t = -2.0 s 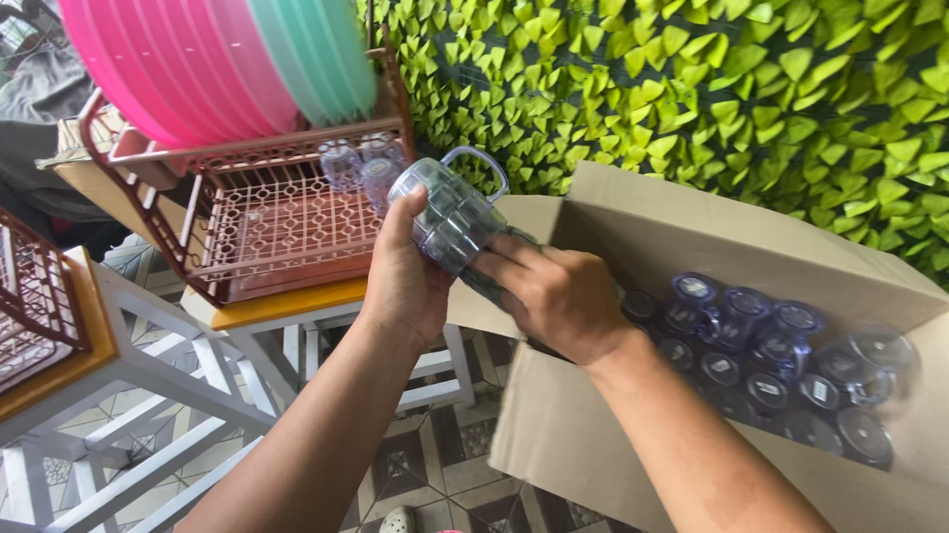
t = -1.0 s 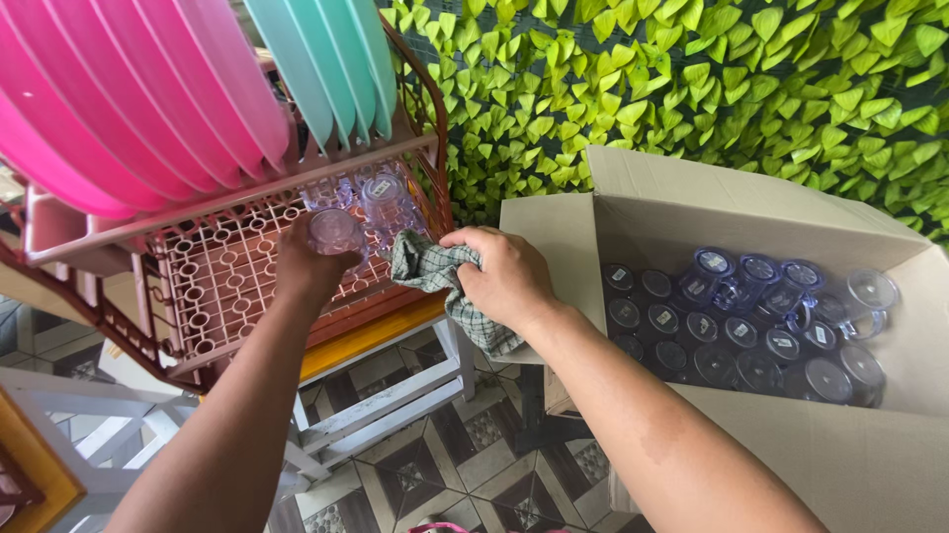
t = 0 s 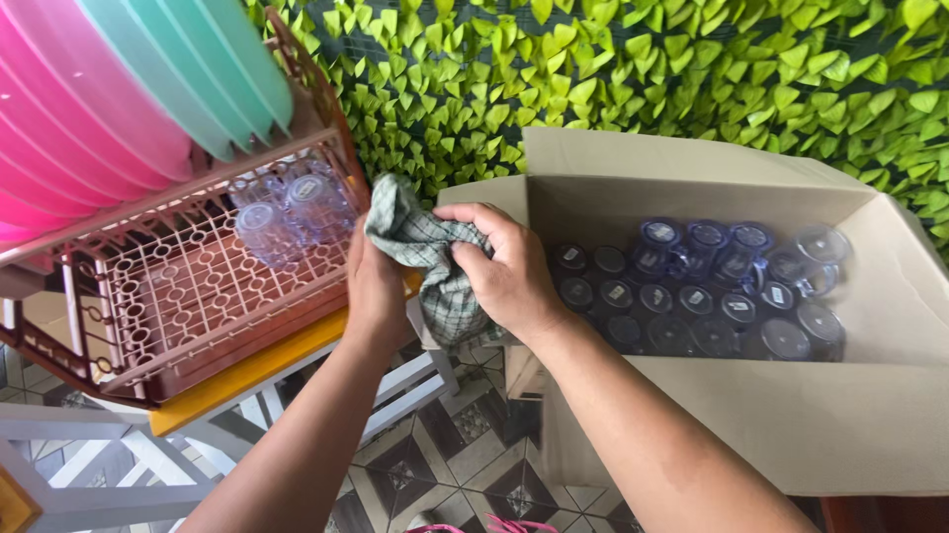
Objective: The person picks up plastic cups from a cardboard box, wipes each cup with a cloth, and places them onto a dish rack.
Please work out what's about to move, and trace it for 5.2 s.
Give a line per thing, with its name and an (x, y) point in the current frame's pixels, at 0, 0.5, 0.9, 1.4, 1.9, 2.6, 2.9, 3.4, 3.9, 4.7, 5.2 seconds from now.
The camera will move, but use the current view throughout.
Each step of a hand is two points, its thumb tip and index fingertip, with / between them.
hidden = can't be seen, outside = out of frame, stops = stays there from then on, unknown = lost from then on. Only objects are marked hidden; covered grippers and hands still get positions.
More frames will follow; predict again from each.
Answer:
purple-tinted footed plastic mug: (655, 246) (655, 246) (655, 246) (663, 251) (653, 256) (682, 238) (750, 235) outside outside outside outside
green checkered cloth: (433, 259) (837, 286) outside (895, 306) (859, 292) (857, 304) (862, 305) outside outside outside outside
left hand: (377, 217)/(396, 205) (815, 257)/(853, 252) (907, 327)/(894, 322) (678, 247)/(653, 215) (661, 266)/(643, 227) (685, 237)/(679, 213) (748, 223)/(737, 153) outside outside outside outside
right hand: (455, 243)/(434, 213) (845, 258)/(874, 245) outside (935, 259)/(944, 272) (889, 252)/(899, 263) (895, 260)/(894, 269) (915, 254)/(907, 260) outside outside outside outside

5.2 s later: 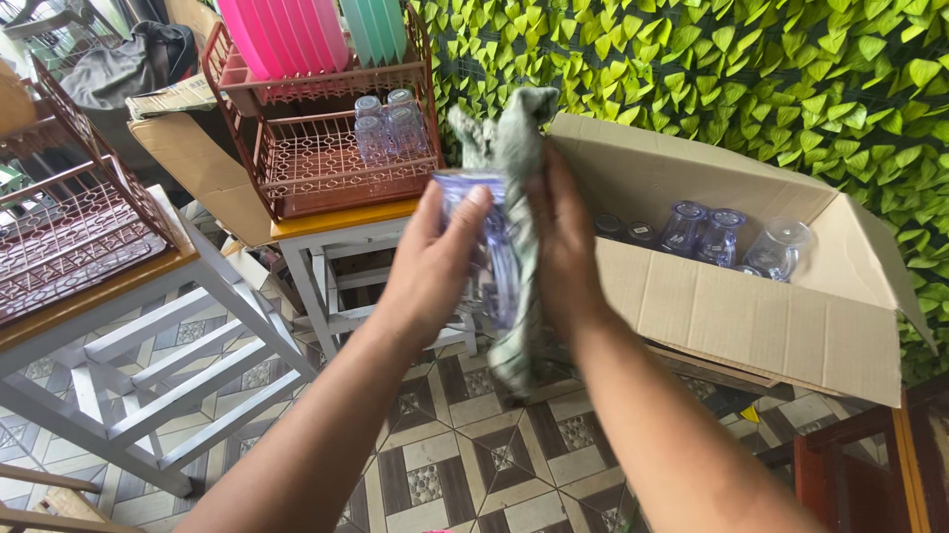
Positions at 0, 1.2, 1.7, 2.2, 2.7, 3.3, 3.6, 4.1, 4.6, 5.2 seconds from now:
purple-tinted footed plastic mug: (483, 249) (554, 228) (537, 217) (557, 228) (637, 258) (633, 257) (580, 223) (514, 158) (558, 215) (580, 191)
green checkered cloth: (516, 237) (616, 281) (594, 266) (642, 259) (689, 271) (674, 291) (612, 299) (556, 277) (604, 295) (628, 294)
left hand: (483, 194)/(488, 195) (591, 240)/(540, 193) (567, 217)/(523, 166) (590, 222)/(549, 186) (675, 234)/(618, 198) (666, 232)/(594, 207) (602, 194)/(557, 169) (499, 106)/(502, 126) (557, 153)/(576, 159) (572, 139)/(579, 148)
right hand: (530, 170)/(510, 137) (602, 174)/(577, 174) (582, 154)/(580, 176) (617, 191)/(621, 174) (693, 150)/(627, 165) (660, 215)/(613, 217) (632, 210)/(580, 196) (569, 220)/(558, 166) (613, 177)/(572, 185) (641, 212)/(608, 200)

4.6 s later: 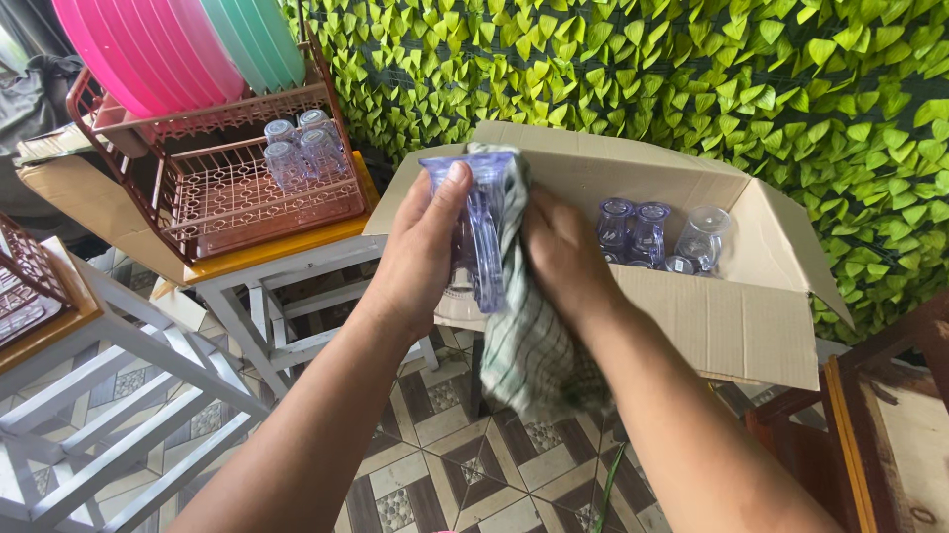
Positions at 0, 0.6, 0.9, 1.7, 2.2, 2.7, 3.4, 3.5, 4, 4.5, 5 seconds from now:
purple-tinted footed plastic mug: (470, 234) (490, 206) (463, 201) (505, 219) (486, 210) (452, 201) (320, 202) (314, 199) (392, 182) (471, 129) (484, 106)
green checkered cloth: (526, 311) (549, 308) (546, 274) (561, 257) (539, 249) (514, 201) (396, 262) (399, 282) (454, 221) (533, 141) (530, 152)
left hand: (455, 172)/(483, 174) (470, 156)/(486, 162) (411, 157)/(476, 158) (457, 192)/(452, 168) (440, 206)/(417, 154) (400, 163)/(406, 145) (283, 175)/(336, 164) (277, 171)/(327, 160) (328, 124)/(370, 135) (445, 100)/(446, 118) (457, 89)/(446, 103)
right hand: (517, 191)/(484, 200) (548, 224)/(520, 213) (537, 246)/(543, 188) (535, 202)/(516, 177) (509, 184)/(501, 158) (495, 140)/(520, 137) (385, 198)/(380, 180) (371, 205)/(378, 190) (444, 163)/(448, 135) (523, 97)/(531, 84) (540, 114)/(541, 98)

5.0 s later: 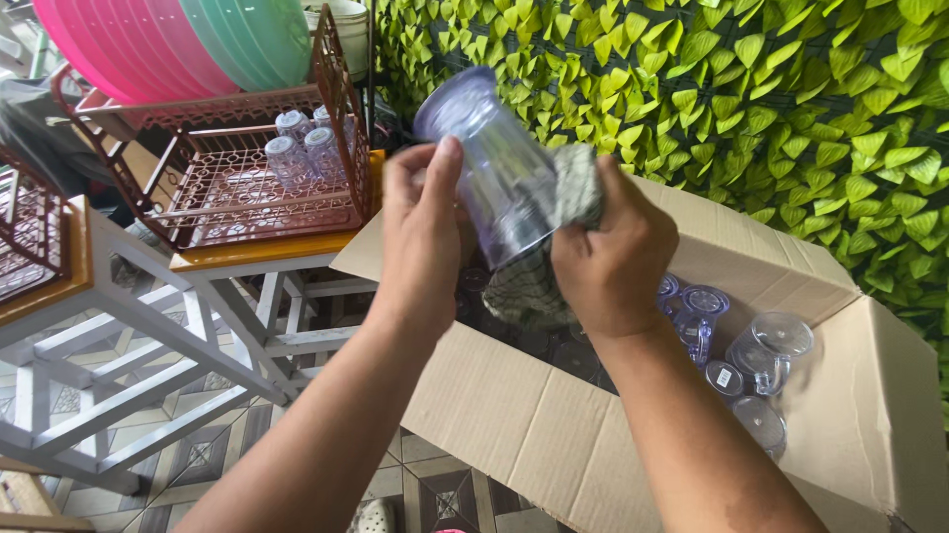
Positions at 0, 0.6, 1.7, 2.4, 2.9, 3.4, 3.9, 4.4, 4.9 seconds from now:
purple-tinted footed plastic mug: (492, 166) (418, 157) (428, 203) (425, 206) (428, 209) (438, 213) (449, 198) (447, 196) (449, 188)
green checkered cloth: (541, 244) (445, 215) (504, 248) (480, 252) (497, 275) (510, 277) (515, 262) (498, 248) (498, 253)
left hand: (449, 146)/(449, 148) (391, 141)/(426, 144) (447, 237)/(415, 157) (451, 240)/(424, 160) (454, 247)/(431, 165) (467, 252)/(440, 168) (475, 236)/(443, 154) (476, 240)/(448, 153) (471, 219)/(435, 143)
right hand: (566, 194)/(572, 173) (452, 103)/(427, 120) (451, 135)/(434, 128) (453, 171)/(448, 165) (472, 185)/(483, 206) (475, 185)/(469, 179) (492, 167)/(496, 177) (480, 177)/(490, 189) (502, 129)/(493, 146)

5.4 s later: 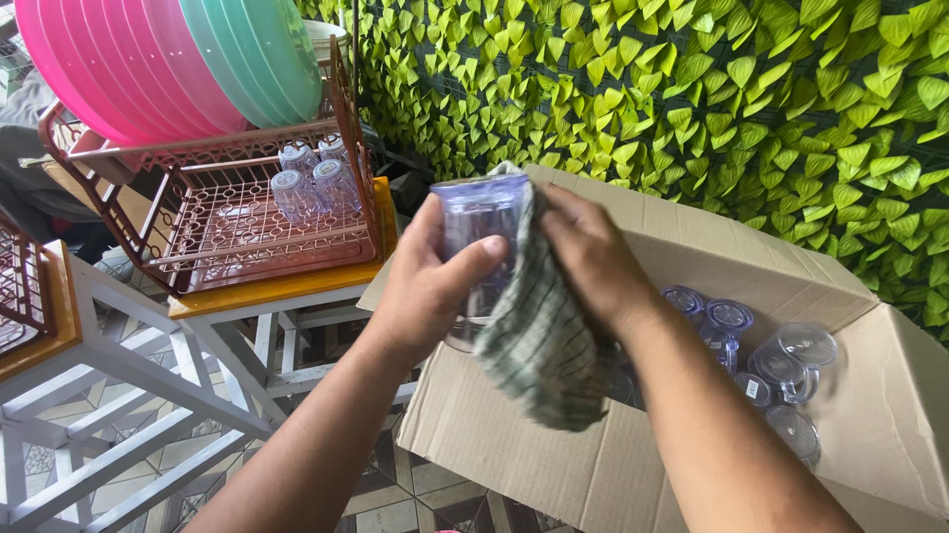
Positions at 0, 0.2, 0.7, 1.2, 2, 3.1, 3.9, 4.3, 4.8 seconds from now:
purple-tinted footed plastic mug: (479, 252) (476, 254) (463, 240) (429, 258) (331, 225) (432, 256) (502, 278) (478, 262) (417, 249)
green checkered cloth: (544, 318) (527, 310) (513, 317) (534, 331) (426, 300) (492, 338) (555, 321) (531, 227) (470, 282)
left hand: (498, 243)/(491, 197) (471, 232)/(457, 182) (505, 242)/(461, 169) (459, 271)/(451, 189) (337, 188)/(343, 140) (410, 192)/(443, 222) (531, 245)/(492, 213) (491, 221)/(444, 204) (423, 209)/(380, 195)
right hand: (540, 205)/(508, 189) (522, 214)/(514, 191) (515, 235)/(504, 226) (485, 274)/(462, 260) (386, 217)/(402, 222) (498, 260)/(479, 240) (554, 245)/(542, 251) (531, 268)/(527, 213) (473, 239)/(468, 189)

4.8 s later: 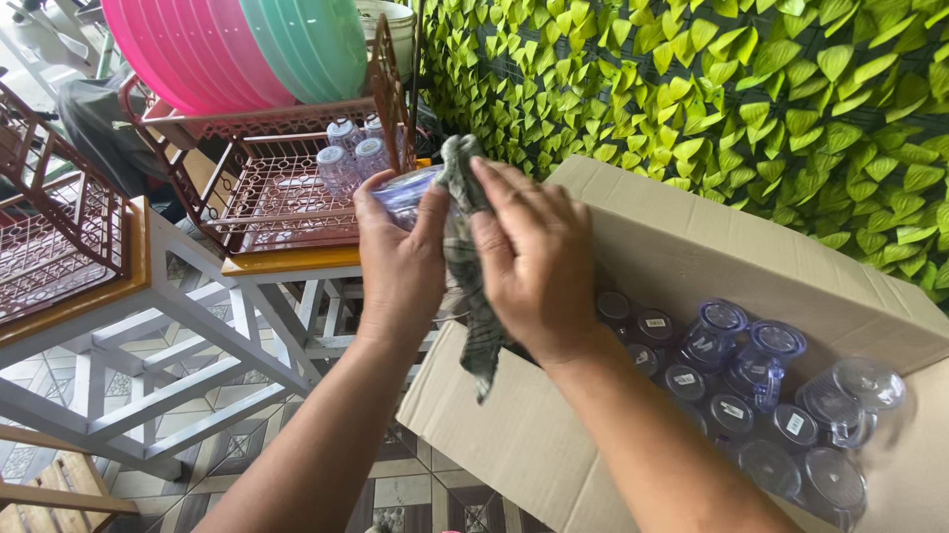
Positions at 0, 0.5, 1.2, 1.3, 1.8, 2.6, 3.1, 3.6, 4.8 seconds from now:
purple-tinted footed plastic mug: (430, 222) (279, 207) (161, 176) (144, 185) (210, 193) (237, 235) (282, 222) (307, 188) (378, 186)
green checkered cloth: (472, 259) (403, 226) (257, 266) (235, 287) (265, 217) (334, 226) (341, 282) (322, 243) (362, 232)
left hand: (438, 181)/(400, 164) (219, 149)/(270, 155) (98, 144)/(151, 122) (82, 149)/(129, 94) (113, 155)/(189, 121) (218, 212)/(231, 170) (313, 231)/(272, 200) (308, 193)/(308, 198) (368, 201)/(361, 194)
right hand: (480, 215)/(480, 163) (435, 181)/(427, 150) (254, 221)/(260, 216) (240, 238)/(237, 216) (254, 200)/(266, 175) (342, 228)/(327, 183) (339, 257)/(349, 257) (306, 205)/(311, 217) (348, 202)/(373, 194)

